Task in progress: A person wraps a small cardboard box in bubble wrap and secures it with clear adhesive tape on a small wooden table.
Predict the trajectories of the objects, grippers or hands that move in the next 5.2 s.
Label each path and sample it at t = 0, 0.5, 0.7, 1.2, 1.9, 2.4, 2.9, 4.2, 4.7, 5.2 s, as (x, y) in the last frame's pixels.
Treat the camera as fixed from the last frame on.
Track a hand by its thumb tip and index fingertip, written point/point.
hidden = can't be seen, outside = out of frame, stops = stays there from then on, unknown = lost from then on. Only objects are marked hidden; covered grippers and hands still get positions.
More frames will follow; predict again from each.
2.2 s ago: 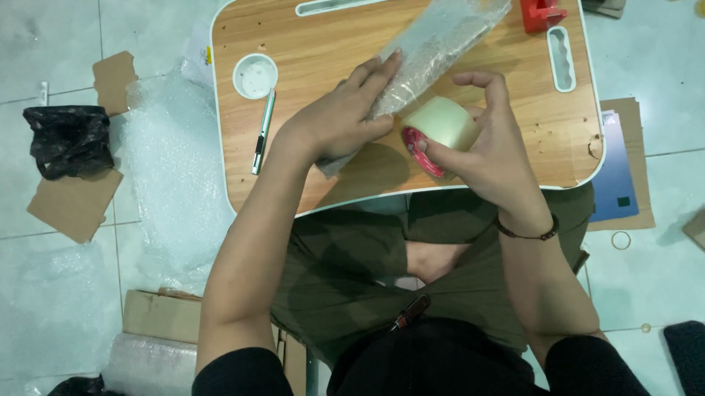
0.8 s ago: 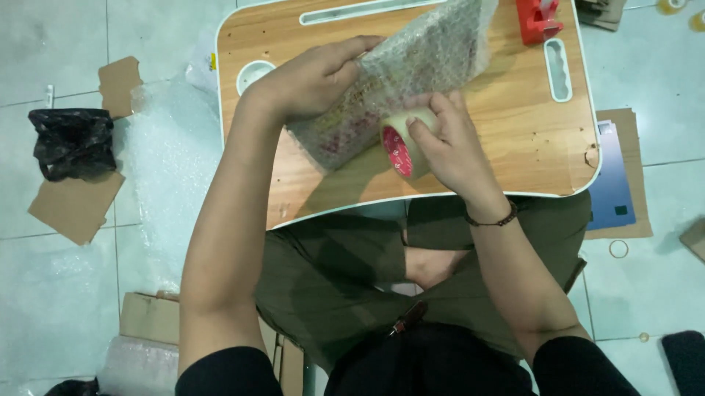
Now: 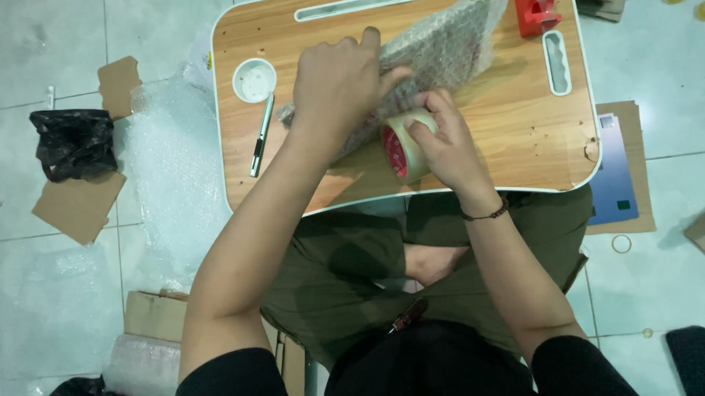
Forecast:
bubble-wrapped box: (408, 72) (406, 73) (405, 80) (398, 92) (393, 103) (393, 104) (371, 101) (371, 101) (395, 104) (404, 106)
clear packing tape roll with red core: (410, 144) (409, 147) (413, 145) (412, 152) (423, 136) (421, 138) (434, 142) (438, 152) (444, 166) (541, 134)
teal utility knife: (262, 134) (262, 134) (262, 134) (262, 134) (262, 134) (262, 134) (262, 134) hidden (365, 69) (360, 66)
left hand: (411, 66)/(359, 49) (397, 57)/(361, 52) (391, 52)/(355, 52) (383, 55)/(354, 63) (369, 89)/(390, 65) (389, 157)/(392, 78) (267, 147)/(256, 144) (390, 103)/(389, 113) (397, 93)/(355, 68) (401, 87)/(349, 67)
right hand: (410, 125)/(407, 109) (410, 137)/(424, 95) (413, 131)/(426, 90) (417, 116)/(420, 118) (404, 137)/(430, 92) (408, 137)/(425, 90) (432, 99)/(424, 103) (428, 101)/(418, 113) (443, 124)/(439, 126) (530, 140)/(539, 132)

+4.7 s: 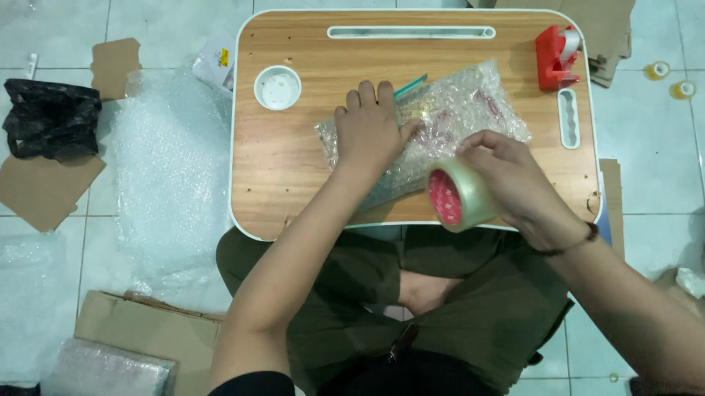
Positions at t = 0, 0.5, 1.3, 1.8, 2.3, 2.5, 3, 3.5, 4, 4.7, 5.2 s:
bubble-wrapped box: (424, 130) (427, 132) (424, 143) (463, 131) (470, 129) (465, 144) stops
clear packing tape roll with red core: (460, 195) (556, 177) (562, 181) (569, 188) (501, 254) (465, 252) (441, 264) (417, 278) (404, 227) (405, 227) (410, 223)
teal utility knife: (399, 92) (391, 88) (283, 129) (282, 147) stops
left hand: (418, 117)/(380, 88) (422, 112)/(373, 86) (276, 152)/(273, 125) (378, 143)/(362, 105) (388, 214)/(396, 193) (461, 289)/(437, 212) (441, 254)/(436, 250) (415, 209)/(406, 212) (383, 144)/(379, 146) (360, 130)/(371, 124) (385, 196)/(398, 135)
right hand: (465, 154)/(460, 156) (545, 181)/(554, 175) (529, 199)/(532, 193) (552, 204)/(559, 199) (532, 261)/(537, 249) (473, 274)/(485, 245) (424, 308)/(451, 217) (398, 318)/(428, 237) (403, 226)/(424, 164) (401, 224)/(426, 170) (405, 225)/(432, 171)

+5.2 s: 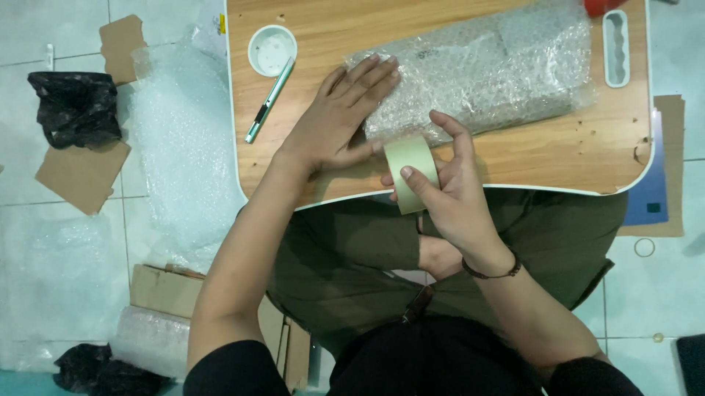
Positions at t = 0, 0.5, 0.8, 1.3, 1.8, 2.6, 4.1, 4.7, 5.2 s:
bubble-wrapped box: (471, 74) (469, 72) (487, 66) (497, 61) (498, 47) (466, 12) (439, 32) (406, 48) (408, 44)
clear packing tape roll with red core: (412, 173) (418, 172) (440, 156) (446, 166) (438, 152) (447, 142) (413, 130) (425, 103) (411, 102)
left hand: (387, 146)/(398, 76) (390, 160)/(396, 82) (401, 150)/(395, 79) (404, 141)/(388, 85) (396, 128)/(402, 76) (375, 84)/(374, 51) (363, 48)/(352, 28) (358, 120)/(361, 80) (386, 155)/(366, 85)
right hand: (406, 175)/(435, 113) (414, 178)/(439, 114) (433, 165)/(466, 81) (446, 176)/(478, 97) (442, 164)/(470, 91) (437, 168)/(476, 79) (393, 134)/(413, 91) (413, 128)/(420, 73) (397, 122)/(401, 67)

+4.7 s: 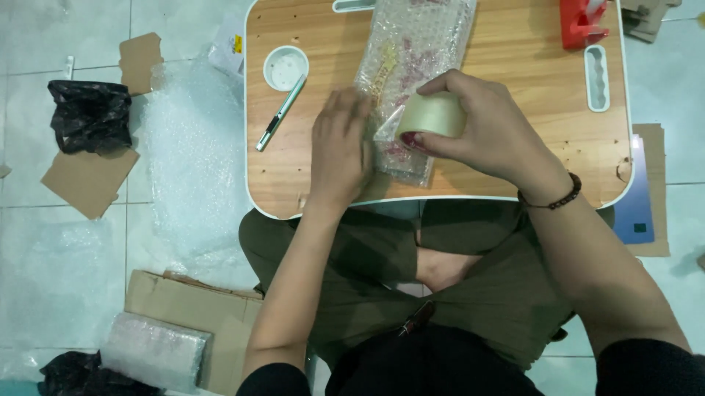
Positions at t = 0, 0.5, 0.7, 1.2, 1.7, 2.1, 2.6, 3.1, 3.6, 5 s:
bubble-wrapped box: (413, 72) (414, 68) (411, 70) (413, 73) (408, 78) (407, 78) (407, 78) (407, 78) (407, 78) (420, 86)
clear packing tape roll with red core: (431, 121) (418, 120) (445, 128) (468, 136) (477, 140) (477, 140) (474, 141) (473, 145) (469, 144) (547, 98)
teal utility knife: (281, 113) (281, 113) (281, 113) (281, 113) (281, 113) (285, 104) (394, 133) (426, 120) (428, 132) (371, 95)
left hand: (366, 135)/(370, 98) (390, 170)/(372, 104) (394, 167)/(374, 103) (399, 169)/(398, 105) (404, 179)/(405, 111) (284, 128)/(267, 109) (370, 160)/(372, 134) (403, 140)/(401, 141) (408, 153)/(404, 155) (428, 134)/(349, 113)
right hand: (419, 144)/(427, 94) (404, 138)/(410, 88) (429, 141)/(439, 91) (452, 99)/(457, 99) (445, 109)/(450, 107) (450, 111)/(451, 118) (447, 111)/(451, 116) (443, 116)/(446, 118) (443, 115)/(442, 121) (502, 112)/(506, 101)

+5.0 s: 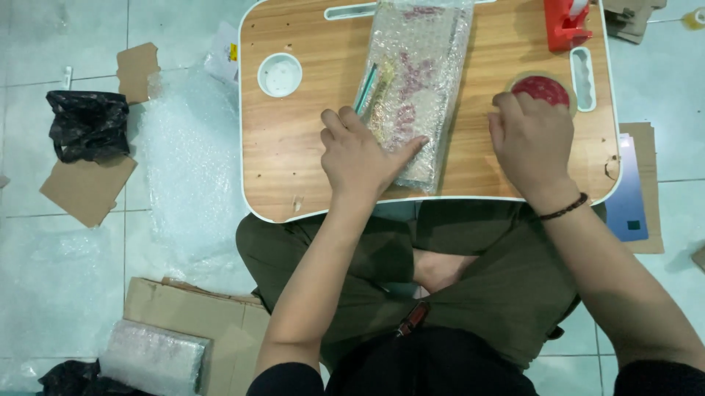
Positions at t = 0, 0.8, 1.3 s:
bubble-wrapped box: (414, 90) (413, 88) (459, 100)
clear packing tape roll with red core: (539, 99) (539, 110) (573, 110)
teal utility knife: (365, 97) (293, 132) (293, 132)
left hand: (423, 136)/(346, 117) (393, 135)/(360, 126) (386, 139)/(407, 129)
right hand: (495, 113)/(499, 103) (494, 117)/(493, 110) (539, 140)/(533, 128)

